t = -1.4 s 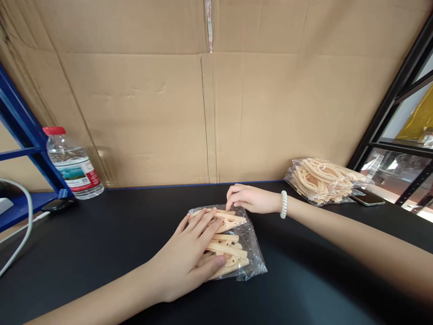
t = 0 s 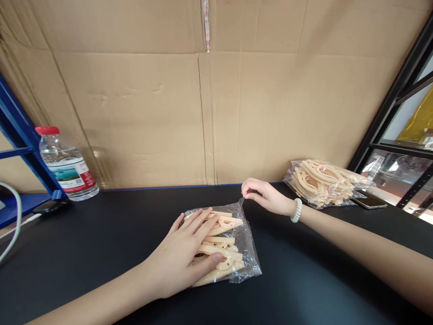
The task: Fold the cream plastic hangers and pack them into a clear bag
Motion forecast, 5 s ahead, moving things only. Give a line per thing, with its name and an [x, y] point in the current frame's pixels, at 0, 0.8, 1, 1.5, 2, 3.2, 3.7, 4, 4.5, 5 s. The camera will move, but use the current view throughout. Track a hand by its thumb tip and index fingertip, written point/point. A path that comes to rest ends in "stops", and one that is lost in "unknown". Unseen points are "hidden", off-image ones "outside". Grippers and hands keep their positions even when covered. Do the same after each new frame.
left hand: [218, 256]/[220, 216] [221, 256]/[221, 218] [221, 257]/[220, 217] [224, 260]/[219, 218] [224, 264]/[220, 219] [222, 258]/[219, 218] [222, 259]/[219, 219] [222, 260]/[219, 219] [222, 261]/[219, 218] [207, 236]/[210, 213]
right hand: [246, 194]/[249, 200] [231, 236]/[223, 246] [233, 230]/[234, 243] [234, 235]/[232, 247] [234, 231]/[235, 246] [258, 245]/[267, 249] [270, 250]/[273, 255] [269, 268]/[273, 274] [273, 270]/[286, 285] [265, 239]/[261, 250]

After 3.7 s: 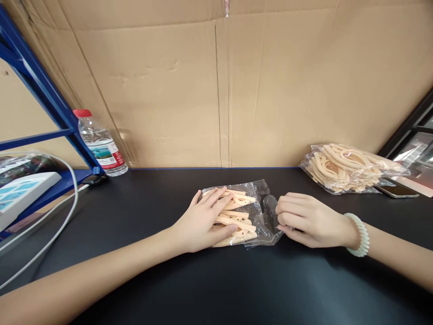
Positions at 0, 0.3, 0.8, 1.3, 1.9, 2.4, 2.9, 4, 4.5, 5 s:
stack of folded cream hangers: [233, 199] [233, 199] [233, 199] [233, 199] [233, 199] [233, 199] [232, 198] [260, 197] [284, 167] [264, 175]
left hand: [237, 227]/[234, 195] [238, 228]/[234, 195] [237, 229]/[233, 195] [224, 208]/[226, 190] [212, 200]/[217, 184] [215, 203]/[220, 187] [216, 204]/[221, 189] [219, 206]/[223, 191] stops
right hand: [282, 224]/[284, 228] [281, 237]/[284, 241] [284, 239]/[295, 252] [278, 214]/[273, 223] [271, 209]/[249, 204] [247, 212]/[221, 200] [236, 206]/[217, 200] [267, 202]/[258, 205] [289, 170]/[284, 168] [279, 184]/[270, 192]

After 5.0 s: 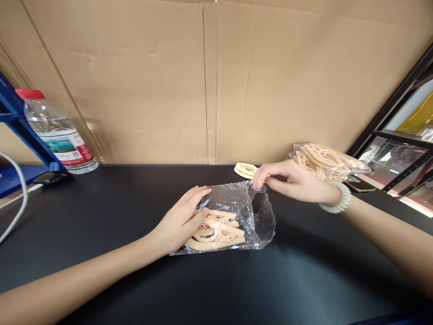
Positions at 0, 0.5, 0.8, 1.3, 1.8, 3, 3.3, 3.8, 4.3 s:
clear plastic bag: [227, 218] [227, 220] [228, 230] [232, 233] [236, 233] [234, 228] [229, 227] [230, 233] [228, 232]
cream folding hanger: [216, 227] [216, 227] [216, 227] [225, 245] [241, 243] [258, 195] [276, 173] [255, 140] [229, 159]
left hand: [206, 207]/[211, 191] [208, 206]/[211, 191] [210, 210]/[216, 192] [211, 210]/[216, 194] [211, 212]/[217, 195] [210, 212]/[216, 196] [211, 211]/[217, 196] [210, 214]/[218, 198] [208, 217]/[217, 199]
right hand: [265, 182]/[256, 190] [265, 224]/[235, 231] [252, 246]/[209, 247] [252, 266]/[211, 238] [271, 256]/[236, 238] [302, 192]/[304, 183] [328, 157]/[334, 143] [293, 116]/[290, 116] [233, 134]/[227, 139]

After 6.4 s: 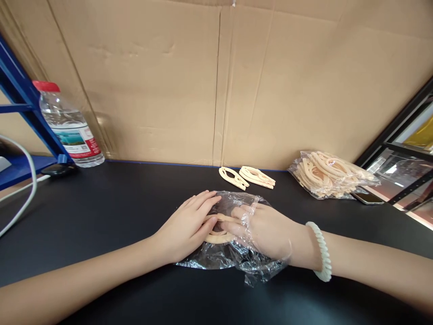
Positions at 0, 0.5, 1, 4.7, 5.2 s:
clear plastic bag: [231, 235] [234, 231] [207, 230] [164, 176] [164, 176]
cream folding hanger: [223, 229] [249, 214] [288, 152] [242, 172] [242, 172]
left hand: [215, 217]/[222, 200] [214, 215]/[221, 200] [185, 212]/[206, 199] unknown
right hand: [232, 234]/[222, 228] [274, 220]/[254, 213] [317, 152]/[307, 149] unknown

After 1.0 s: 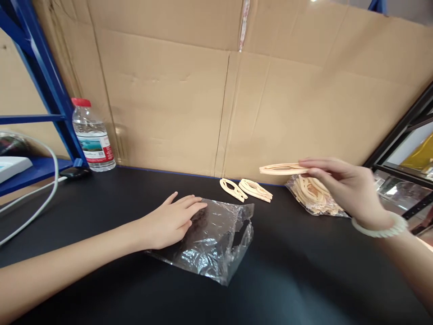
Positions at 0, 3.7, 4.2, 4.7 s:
clear plastic bag: [206, 238] [169, 183] stops
cream folding hanger: [284, 169] [242, 184] stops

